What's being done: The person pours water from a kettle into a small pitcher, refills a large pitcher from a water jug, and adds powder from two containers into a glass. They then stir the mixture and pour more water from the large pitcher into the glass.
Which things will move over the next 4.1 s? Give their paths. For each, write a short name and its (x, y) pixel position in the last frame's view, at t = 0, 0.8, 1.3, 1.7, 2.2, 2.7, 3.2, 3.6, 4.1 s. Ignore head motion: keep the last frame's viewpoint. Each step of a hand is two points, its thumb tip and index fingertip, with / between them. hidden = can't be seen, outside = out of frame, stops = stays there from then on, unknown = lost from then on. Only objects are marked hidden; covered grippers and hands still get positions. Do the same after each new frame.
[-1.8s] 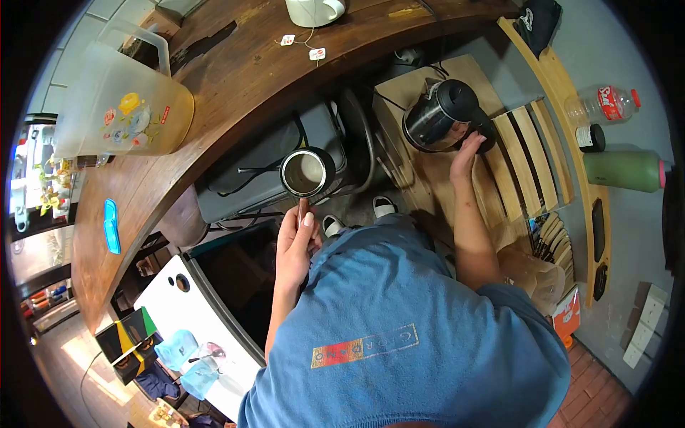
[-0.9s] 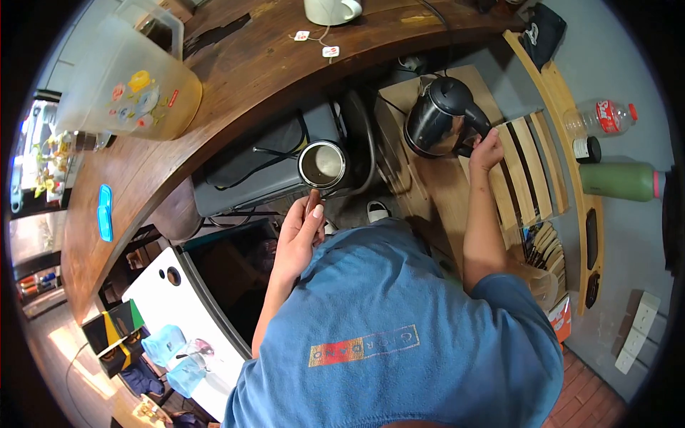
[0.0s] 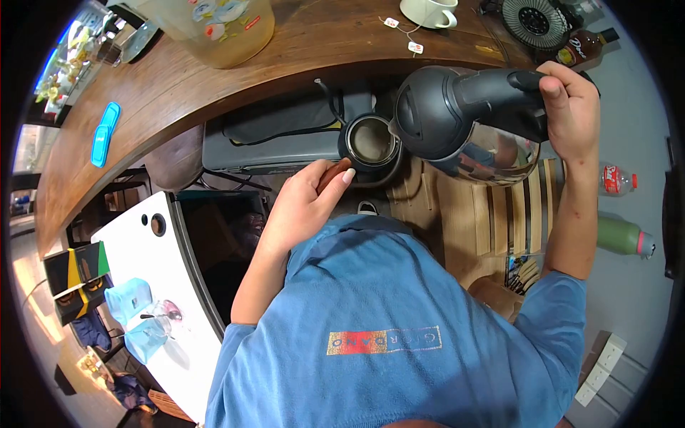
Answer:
small black gooseneck pitcher: (370, 143) (355, 129) (360, 133) (361, 130) (367, 125) (375, 122) stops
steel electric kettle with black lid: (467, 124) (457, 107) (458, 110) (469, 104) (480, 97) (487, 100) stops
left hand: (349, 172)/(337, 178) (337, 161)/(314, 179) (339, 161)/(325, 167) (340, 156)/(331, 159) (344, 151)/(336, 152) (352, 147)/(343, 146) stops
right hand: (531, 72)/(534, 87) (531, 20)/(530, 44) (531, 16)/(541, 48) (543, 7)/(553, 47) (548, 5)/(554, 40) (549, 10)/(553, 46) (553, 13)/(559, 47) (561, 9)/(571, 49) (564, 4)/(574, 44)

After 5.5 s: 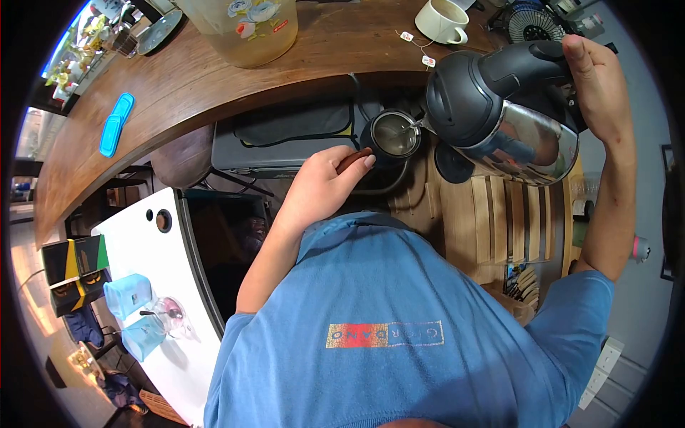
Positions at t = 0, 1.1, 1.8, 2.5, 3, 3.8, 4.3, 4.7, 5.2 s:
small black gooseneck pitcher: (391, 136) (391, 136) (395, 131) (398, 127) (401, 125) (404, 117) (407, 117) stops
left hand: (371, 157)/(351, 170) (372, 156)/(354, 169) (378, 152)/(364, 156) (380, 148)/(368, 150) (383, 142)/(374, 144) (385, 136)/(371, 146) (388, 136)/(374, 144) stops
right hand: (565, 38)/(567, 67) (558, 38)/(560, 70) (551, 37)/(568, 74) (547, 34)/(563, 70) (544, 34)/(561, 69) (547, 30)/(555, 64) (545, 27)/(550, 60) stops

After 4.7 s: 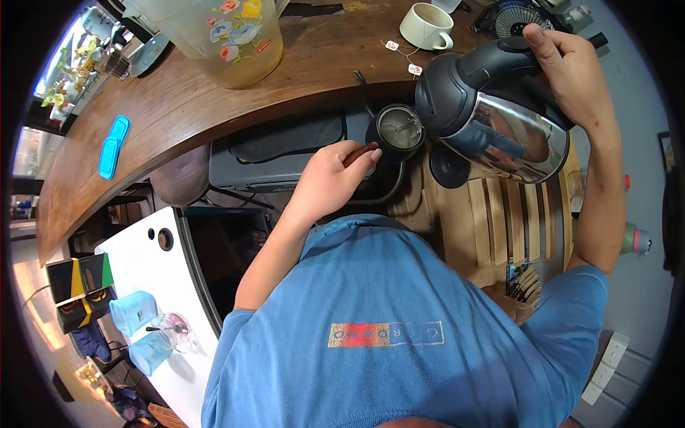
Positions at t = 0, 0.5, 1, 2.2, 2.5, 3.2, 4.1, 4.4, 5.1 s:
small black gooseneck pitcher: (396, 131) (398, 130) (397, 131) (397, 144) (400, 148) (400, 151) (390, 155) (387, 155) (371, 154)
steel electric kettle with black lid: (489, 114) (490, 114) (490, 116) (489, 130) (488, 134) (490, 143) (483, 148) (479, 147) (462, 140)
left hand: (377, 151)/(364, 163) (379, 150)/(366, 161) (379, 151)/(366, 163) (380, 162)/(365, 172) (383, 169)/(370, 174) (381, 173)/(370, 179) (372, 176)/(360, 183) (369, 177)/(356, 186) (353, 176)/(339, 191)
right hand: (523, 26)/(537, 64) (523, 28)/(533, 61) (522, 29)/(537, 65) (520, 45)/(542, 77) (522, 51)/(541, 78) (522, 59)/(547, 91) (515, 60)/(539, 90) (509, 57)/(531, 85) (485, 47)/(515, 75)

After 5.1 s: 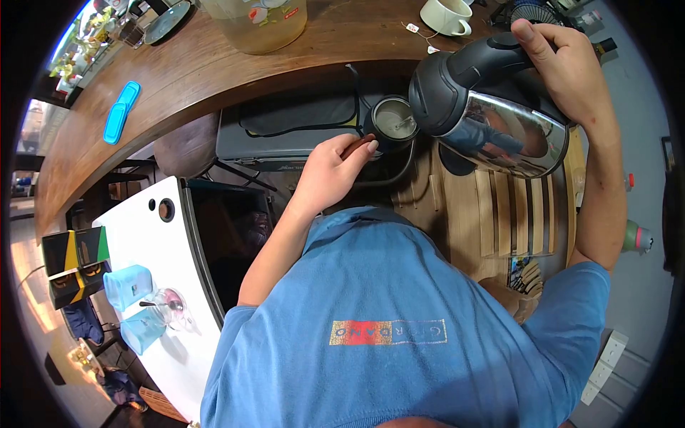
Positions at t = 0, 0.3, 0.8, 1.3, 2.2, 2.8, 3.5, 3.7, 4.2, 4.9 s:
small black gooseneck pitcher: (392, 123) (387, 122) (380, 122) (375, 125) (371, 125) (384, 115) (399, 105) (405, 104) (415, 103) (431, 108)
steel electric kettle with black lid: (485, 110) (479, 107) (471, 103) (462, 102) (459, 97) (468, 93) (486, 85) (492, 83) (504, 89) (516, 99)
left hand: (373, 143)/(357, 158) (367, 142)/(354, 156) (361, 142)/(347, 158) (357, 146)/(339, 163) (353, 145)/(340, 160) unknown
right hand: (510, 26)/(533, 58) (501, 19)/(527, 52) (491, 13)/(517, 45) (476, 9)/(507, 41) (472, 3)/(510, 39) (470, 1)/(514, 39) outside/(539, 45) (503, 1)/(546, 47) (523, 7)/(560, 57) (536, 16)/(569, 69)

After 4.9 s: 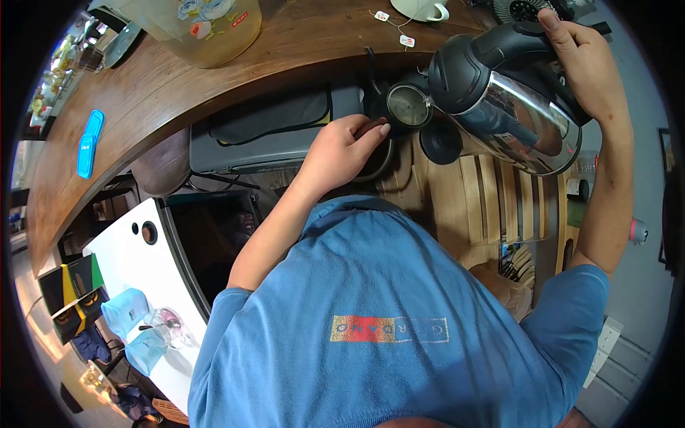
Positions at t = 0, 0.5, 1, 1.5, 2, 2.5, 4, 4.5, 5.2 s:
small black gooseneck pitcher: (405, 108) (408, 111) (412, 112) (416, 116) (417, 114) (419, 118) (421, 125) (420, 125) (416, 121)
steel electric kettle with black lid: (503, 100) (508, 107) (510, 112) (510, 115) (511, 119) (514, 120) (520, 130) stops
left hand: (388, 128)/(374, 132) (391, 129)/(379, 134) (396, 130)/(383, 133) (399, 135)/(386, 138) (400, 134)/(388, 137) (401, 136)/(387, 140) (402, 140)/(390, 146) (400, 140)/(386, 147) (395, 135)/(384, 138)
right hand: (531, 2)/(567, 64) (535, 14)/(572, 68) (538, 23)/(569, 72) (544, 35)/(556, 65) (541, 39)/(553, 68) (545, 41)/(553, 67) (556, 51)/(570, 83) (556, 50)/(569, 82) (550, 49)/(564, 81)

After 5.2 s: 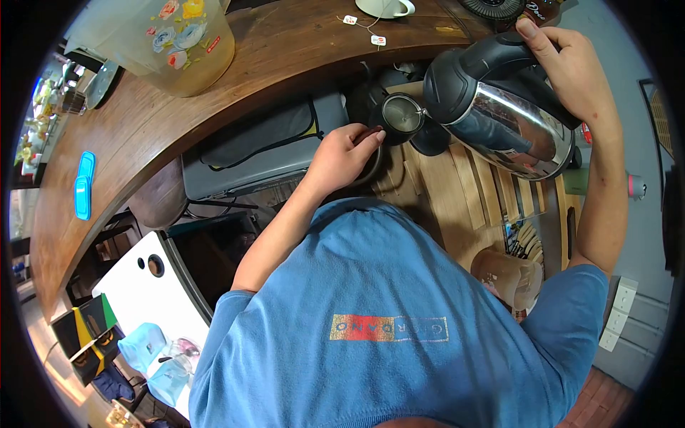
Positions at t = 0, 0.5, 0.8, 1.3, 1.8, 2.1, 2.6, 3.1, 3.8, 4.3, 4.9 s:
small black gooseneck pitcher: (399, 117) (401, 118) (403, 121) (407, 119) (388, 108) (381, 101) (388, 103) (394, 109) (403, 110) (391, 113) (279, 193)
steel electric kettle with black lid: (496, 109) (498, 114) (503, 120) (495, 121) (473, 111) (464, 114) (456, 119) (453, 123) stops
left hand: (381, 134)/(371, 139) (383, 133)/(371, 143) (386, 136)/(371, 146) (390, 136)/(376, 148) (372, 129)/(367, 139) (368, 127)/(362, 138) (372, 128)/(370, 140) (381, 135)/(378, 145) (389, 132)/(386, 147) (377, 138)/(377, 152) (288, 232)/(289, 224)
right hand: (515, 23)/(535, 52) (518, 30)/(537, 58) (523, 36)/(543, 66) (551, 53)/(545, 84) (547, 112)/(518, 111) (522, 136)/(496, 133) (504, 143)/(483, 141) (498, 146)/(477, 146) (484, 151)/(471, 149) (502, 144)/(513, 147) (370, 136)/(377, 129)

